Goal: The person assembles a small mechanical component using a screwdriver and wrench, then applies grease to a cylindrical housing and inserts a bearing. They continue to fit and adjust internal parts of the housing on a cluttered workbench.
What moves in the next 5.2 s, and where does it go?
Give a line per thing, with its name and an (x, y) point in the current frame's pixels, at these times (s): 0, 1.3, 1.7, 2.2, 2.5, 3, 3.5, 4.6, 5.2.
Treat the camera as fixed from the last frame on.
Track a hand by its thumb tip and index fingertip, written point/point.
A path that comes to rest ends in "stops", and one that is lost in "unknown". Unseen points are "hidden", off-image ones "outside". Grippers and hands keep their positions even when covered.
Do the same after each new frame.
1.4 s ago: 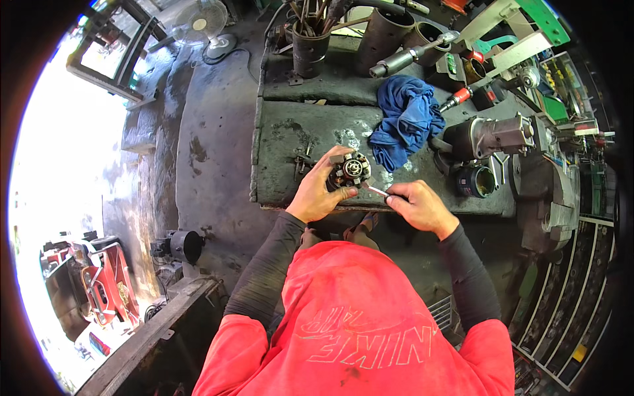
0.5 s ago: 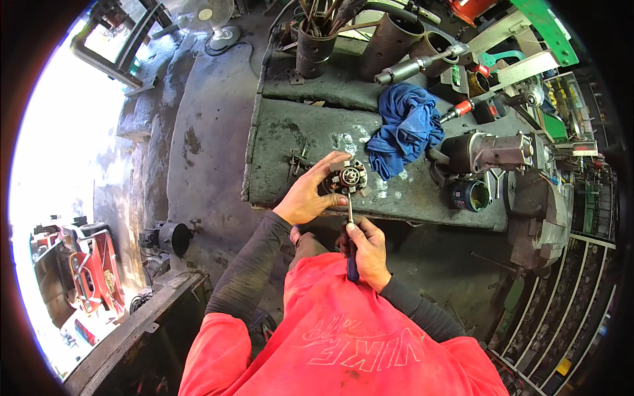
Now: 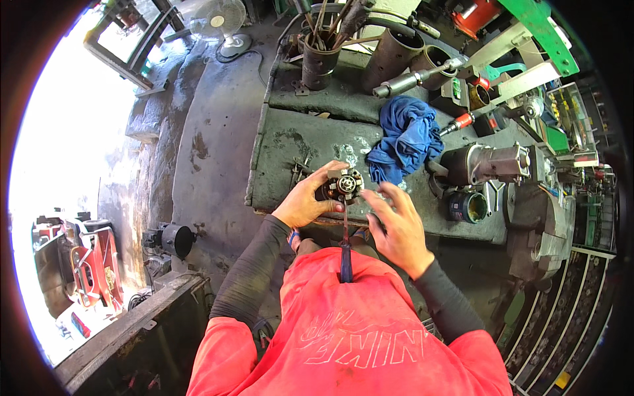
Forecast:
motor armature with round brush holder: (345, 184) (345, 187) (345, 183) (343, 183) (343, 183) (343, 183) (342, 184) (332, 188) (334, 186)
blue-handled screwdriver: (346, 244) (343, 248) (343, 244) (343, 243) (343, 243) (342, 243) (343, 244) (344, 214) (352, 210)
left hand: (341, 212)/(346, 168) (341, 213)/(347, 174) (341, 210)/(348, 167) (340, 209)/(346, 167) (341, 209)/(346, 167) (341, 210)/(346, 167) (349, 202)/(345, 167) (333, 204)/(323, 167) (329, 203)/(332, 162)
right hand: (371, 214)/(371, 196) (352, 213)/(356, 203) (356, 209)/(356, 198) (354, 209)/(354, 200) (352, 208)/(354, 200) (350, 204)/(357, 201) (339, 231)/(335, 224) (335, 216)/(341, 201) (341, 210)/(342, 202)

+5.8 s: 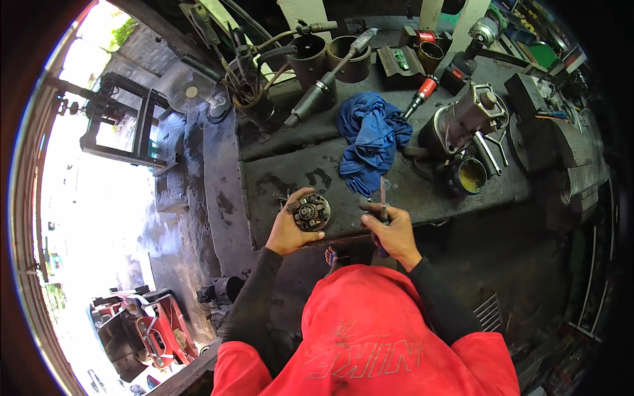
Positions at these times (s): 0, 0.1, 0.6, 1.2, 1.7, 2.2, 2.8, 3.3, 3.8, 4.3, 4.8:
motor armature with round brush holder: (311, 212) (312, 212) (309, 211) (329, 205) (330, 203) (326, 207) (322, 207) (325, 207) (328, 208) (333, 207) (335, 207)
blue-handled screwdriver: (383, 215) (392, 217) (399, 221) (379, 245) (359, 242) (354, 248) (335, 250) (359, 235) (362, 231) (368, 221) (356, 249)
left hand: (323, 241)/(309, 190) (327, 234)/(309, 193) (327, 229)/(300, 194) (344, 221)/(314, 192) (342, 233)/(322, 185) (343, 234)/(320, 191) (332, 230)/(320, 187) (333, 225)/(320, 188) (335, 224)/(321, 187) (339, 228)/(326, 188) (339, 229)/(328, 188)
right hand: (363, 217)/(360, 208) (372, 220)/(369, 212) (395, 223)/(388, 212) (374, 244)/(369, 235) (358, 244)/(354, 236) (350, 247)/(343, 239) (332, 249)/(329, 241) (355, 237)/(358, 239) (356, 233)/(358, 241) (365, 225)/(366, 225) (349, 244)/(346, 252)

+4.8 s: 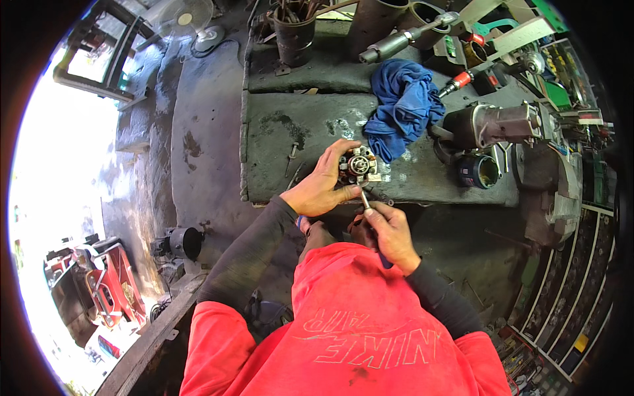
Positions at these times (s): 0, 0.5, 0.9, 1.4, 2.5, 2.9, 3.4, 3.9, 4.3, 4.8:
blue-handled screwdriver: (371, 216) (354, 228) (354, 228) (353, 228) (353, 228) (353, 228) (355, 229) (359, 230) (376, 224) (377, 190)
left hand: (357, 191)/(355, 143) (341, 192)/(354, 144) stops
right hand: (365, 210)/(358, 218) (352, 214)/(346, 215) (373, 189)/(369, 171) (367, 192)/(366, 179) (364, 190)/(366, 177) (364, 193)/(366, 182) (363, 187)/(369, 181) (362, 190)/(370, 186) (373, 228)/(369, 224) (360, 189)/(364, 177)

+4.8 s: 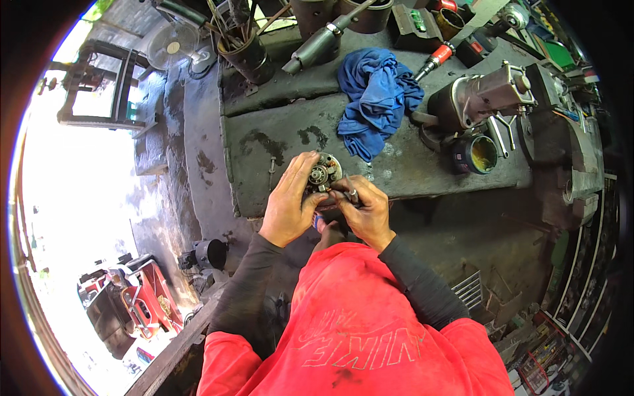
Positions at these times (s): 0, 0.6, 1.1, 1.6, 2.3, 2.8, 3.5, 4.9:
blue-handled screwdriver: (352, 194) (350, 196) (377, 150) (329, 134) stops
left hand: (320, 194)/(315, 153) (319, 195)/(316, 156) (322, 196)/(308, 156) (314, 198)/(298, 168) (316, 199)/(302, 162) (322, 197)/(304, 170) (327, 195)/(313, 167) (327, 193)/(311, 165)
right hand: (334, 195)/(335, 182) (335, 195)/(337, 189) (360, 168)/(364, 149) (394, 159)/(396, 142) (486, 175)/(486, 171) (460, 203)/(449, 171) (341, 211)/(333, 165) (345, 198)/(326, 160)

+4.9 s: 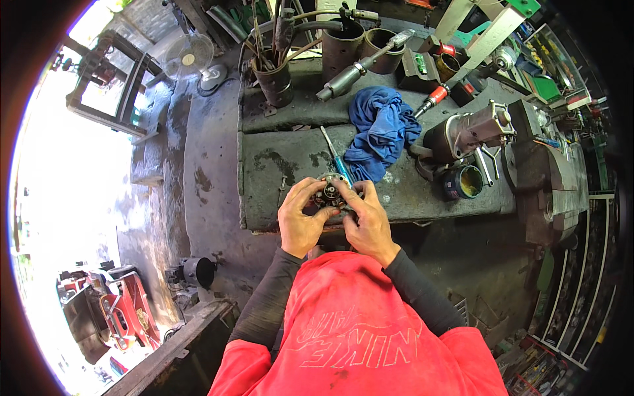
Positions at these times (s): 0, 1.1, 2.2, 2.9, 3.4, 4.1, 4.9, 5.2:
left hand: (334, 211)/(323, 184) (334, 212)/(321, 192) (331, 209)/(312, 180) (329, 210)/(310, 184) (336, 210)/(312, 183) (337, 209)/(320, 183) (331, 208)/(313, 180) (332, 208)/(313, 182)
right hand: (351, 216)/(339, 179) (351, 229)/(341, 191) (349, 226)/(334, 199) (475, 202)/(470, 185) (437, 225)/(429, 190) (358, 225)/(347, 188) (352, 227)/(340, 190) (343, 225)/(337, 184)

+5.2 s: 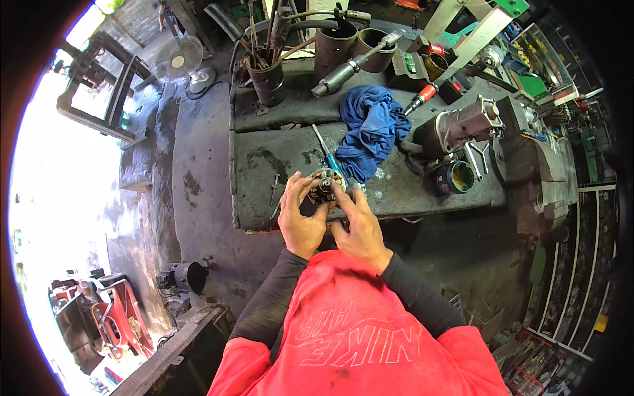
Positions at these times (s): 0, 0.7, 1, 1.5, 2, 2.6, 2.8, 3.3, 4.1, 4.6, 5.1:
blue rag: (371, 130) (371, 130) (371, 130) (371, 130) (368, 119) (375, 117) (392, 115) (382, 123) (487, 287) (433, 328) outside
left hand: (327, 205)/(309, 179) (327, 203)/(309, 181) (325, 203)/(307, 181) (333, 208)/(306, 180) (365, 133)/(348, 117) (341, 101)/(343, 106) (351, 74)/(369, 83) (366, 102)/(351, 94) (479, 271)/(490, 260) (453, 342)/(441, 343) (432, 333)/(425, 329)
right hand: (339, 221)/(333, 181) (331, 225)/(331, 180) (335, 223)/(330, 179) (451, 199)/(462, 177) (449, 197)/(453, 192) (356, 152)/(351, 127) (384, 137)/(390, 112) (358, 104)/(350, 93) (458, 288)/(498, 278) (443, 344)/(443, 342) outside

